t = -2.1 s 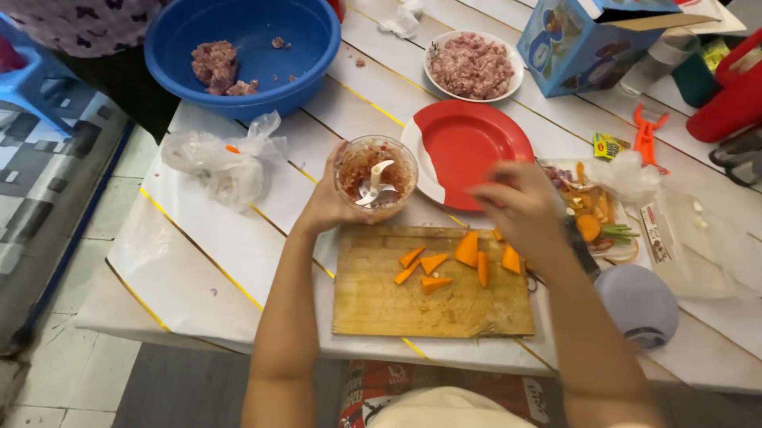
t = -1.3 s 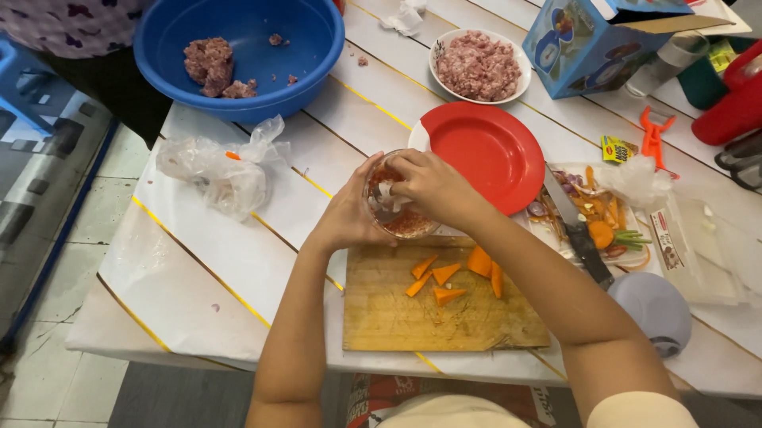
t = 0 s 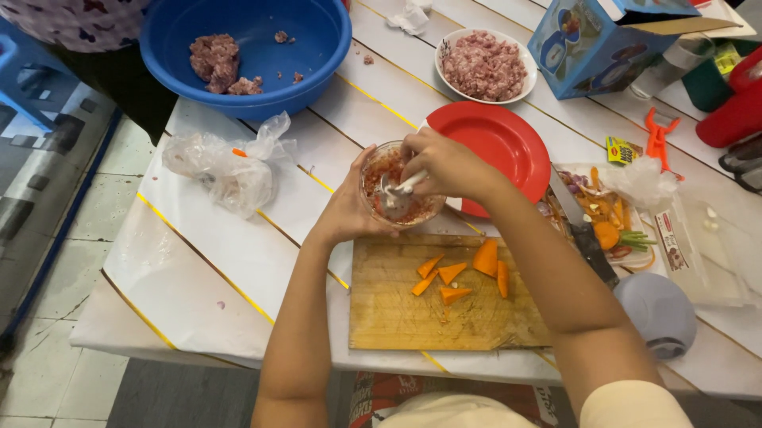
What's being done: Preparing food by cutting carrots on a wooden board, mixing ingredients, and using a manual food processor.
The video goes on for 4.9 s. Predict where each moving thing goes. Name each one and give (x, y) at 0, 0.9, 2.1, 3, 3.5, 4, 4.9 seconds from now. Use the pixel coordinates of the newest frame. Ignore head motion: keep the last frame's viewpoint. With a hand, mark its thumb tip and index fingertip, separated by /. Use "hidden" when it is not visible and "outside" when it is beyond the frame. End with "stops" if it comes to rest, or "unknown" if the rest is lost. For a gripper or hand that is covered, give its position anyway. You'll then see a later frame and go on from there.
chopper blade with white shaft: (400, 189) (411, 165) (626, 262) (651, 228) (619, 209) (629, 214) (629, 214)
left hand: (405, 241)/(377, 142) (399, 237)/(366, 140) (397, 225)/(374, 144) (397, 226)/(368, 146) (389, 228)/(359, 142) (391, 234)/(340, 140) (408, 240)/(386, 148)
right hand: (414, 192)/(403, 183) (429, 177)/(426, 172) (629, 270)/(642, 261) (649, 232)/(662, 230) (618, 218)/(639, 208) (592, 248)/(605, 232) (505, 228)/(500, 189)

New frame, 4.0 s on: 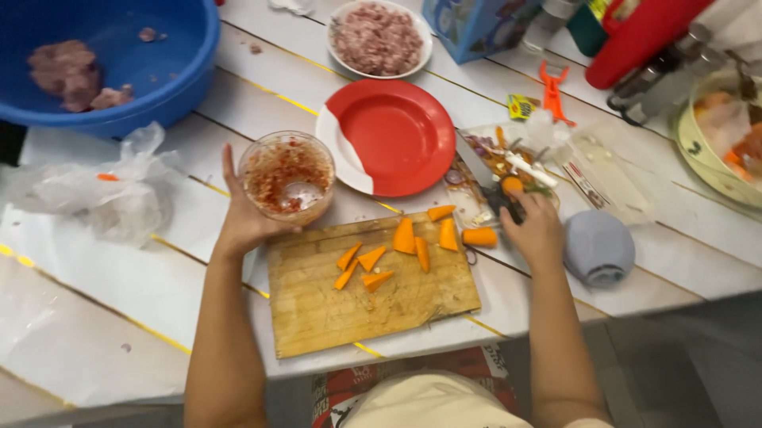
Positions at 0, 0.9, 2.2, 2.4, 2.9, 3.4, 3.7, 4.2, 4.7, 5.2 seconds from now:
clear plastic chopper bowl: (287, 177) (307, 185) (317, 155) (363, 138) (415, 160) (421, 157) (427, 144) (420, 136) (417, 157) (417, 153)
black-handled kitchen knife: (488, 183) (488, 183) (523, 187) (488, 186) (466, 147) (485, 135) (492, 123) (492, 140) (498, 129) (501, 131)
left hand: (301, 237)/(221, 147) (315, 241)/(266, 150) (327, 213)/(273, 124) (362, 196)/(332, 96) (396, 205)/(417, 116) (404, 200)/(426, 107) (408, 176)/(429, 103) (411, 173)/(423, 100) (401, 193)/(429, 119) (398, 188)/(427, 110)
right hand: (504, 210)/(512, 192) (414, 209)/(402, 171) (560, 239)/(568, 195) (579, 197)/(533, 194) (512, 155)/(501, 145) (539, 156)/(519, 140) (536, 150)/(528, 124) (533, 171)/(529, 140) (541, 157)/(532, 130) (543, 155)/(536, 128)

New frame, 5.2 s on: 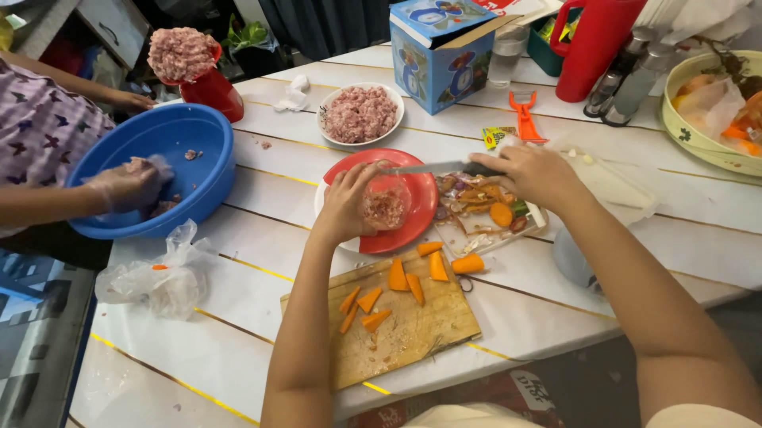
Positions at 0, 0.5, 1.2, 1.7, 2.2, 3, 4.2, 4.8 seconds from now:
clear plastic chopper bowl: (383, 201) (381, 201) (375, 195) (378, 194) (375, 197) (369, 194) (369, 183) (356, 183)
black-handled kitchen knife: (450, 168) (435, 175) (430, 186) (438, 185) (430, 187) (421, 193) (438, 216) (426, 219)
left hand: (375, 233)/(381, 166) (377, 224)/(380, 186) (372, 215)/(379, 185) (374, 213)/(377, 183) (368, 219)/(375, 188) (368, 218)/(379, 193) (388, 217)/(403, 186) (364, 174)/(304, 177)
right hand: (487, 180)/(475, 159) (466, 193)/(458, 170) (460, 208)/(447, 181) (467, 204)/(455, 178) (453, 208)/(441, 185) (448, 215)/(433, 196) (452, 235)/(445, 208) (445, 241)/(436, 217)

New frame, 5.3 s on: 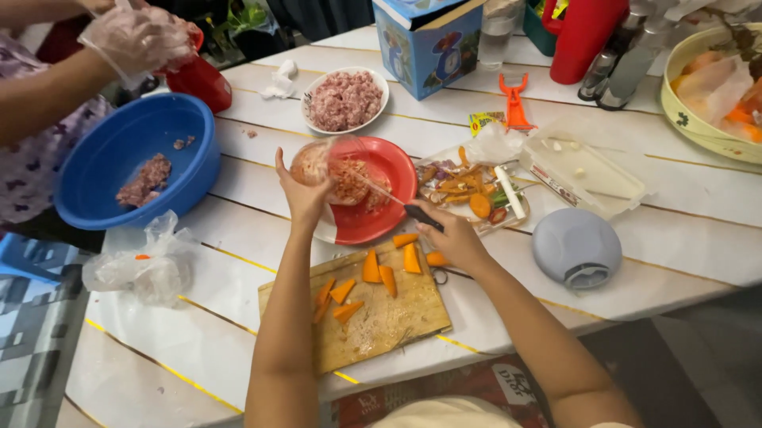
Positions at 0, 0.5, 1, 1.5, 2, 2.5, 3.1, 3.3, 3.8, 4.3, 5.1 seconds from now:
clear plastic chopper bowl: (330, 171) (333, 171) (332, 173) (336, 181) (333, 180) (333, 179) (334, 177) (332, 179) (333, 177) (333, 173) (341, 160)
black-handled kitchen knife: (399, 202) (404, 205) (401, 214) (393, 214) (409, 222) (408, 215) (398, 224) (399, 231) (394, 228) (399, 194) (416, 175)
left hand: (339, 176)/(276, 145) (353, 200)/(302, 160) (351, 206)/(299, 166) (354, 201)/(310, 153) (354, 206)/(299, 161) (351, 202)/(297, 166) (354, 207)/(298, 171) (353, 205)/(296, 169) (356, 204)/(288, 159) (349, 200)/(295, 145) (357, 189)/(315, 143)
right hand: (418, 228)/(411, 200) (439, 209)/(424, 195) (436, 215)/(423, 202) (427, 217)/(412, 203) (446, 221)/(431, 210) (445, 218)/(433, 206) (433, 228)/(420, 214) (429, 235)/(416, 221) (419, 231)/(404, 217) (426, 215)/(409, 189) (444, 198)/(429, 175)

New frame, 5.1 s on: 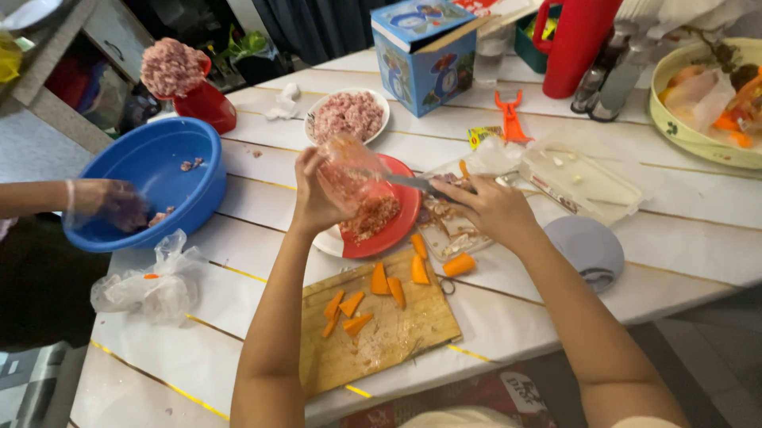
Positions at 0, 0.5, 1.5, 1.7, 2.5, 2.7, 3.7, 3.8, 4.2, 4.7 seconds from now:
black-handled kitchen knife: (423, 185) (430, 201) (435, 203) (420, 185) (422, 206) (420, 193) (421, 194) (427, 191) (425, 197) (441, 194)
left hand: (365, 201)/(325, 157) (359, 202)/(327, 156) (358, 201)/(314, 153) (368, 205)/(323, 159) (373, 208)/(327, 165) (371, 207)/(325, 165) (375, 207)/(323, 162) (374, 209)/(325, 167) (379, 210)/(338, 167) (371, 207)/(329, 164)
right hand: (451, 207)/(435, 186) (462, 220)/(444, 201) (473, 224)/(456, 203) (448, 213)/(434, 192) (449, 228)/(440, 206) (445, 225)/(434, 199) (458, 226)/(443, 201) (458, 218)/(445, 196) (464, 227)/(446, 204) (476, 221)/(460, 198)

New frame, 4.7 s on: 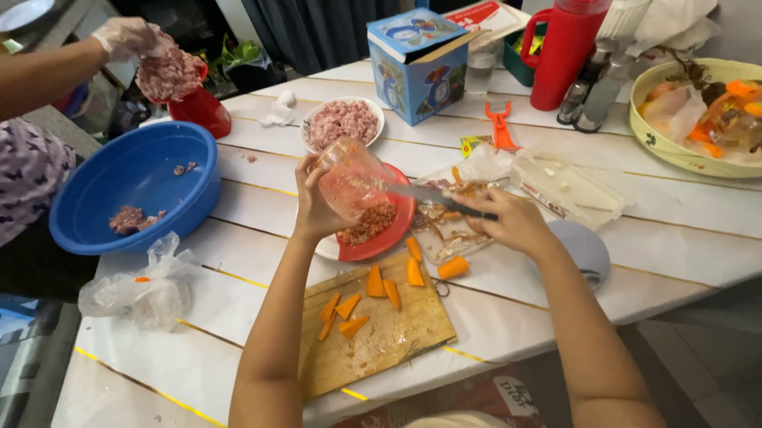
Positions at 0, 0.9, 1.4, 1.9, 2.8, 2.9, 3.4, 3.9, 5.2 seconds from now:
clear plastic chopper bowl: (352, 178) (330, 169) (337, 170) (336, 170) (340, 163) (345, 165) (344, 166) (331, 167) (319, 172)
black-handled kitchen knife: (436, 197) (417, 183) (409, 197) (414, 213) (428, 207) (425, 191) (415, 205) (405, 240) (409, 247)
left hand: (367, 210)/(328, 167) (348, 195)/(285, 156) (348, 179)/(288, 145) (346, 191)/(291, 146) (348, 190)/(291, 147) (354, 191)/(298, 147) (361, 193)/(307, 148) (353, 193)/(290, 155) (344, 192)/(277, 168)
right hand: (470, 223)/(455, 201) (448, 212)/(431, 193) (438, 221)/(426, 198) (443, 230)/(429, 210) (463, 228)/(451, 205) (454, 216)/(443, 191) (447, 231)/(432, 208) (439, 257)/(426, 233) (444, 266)/(430, 244)

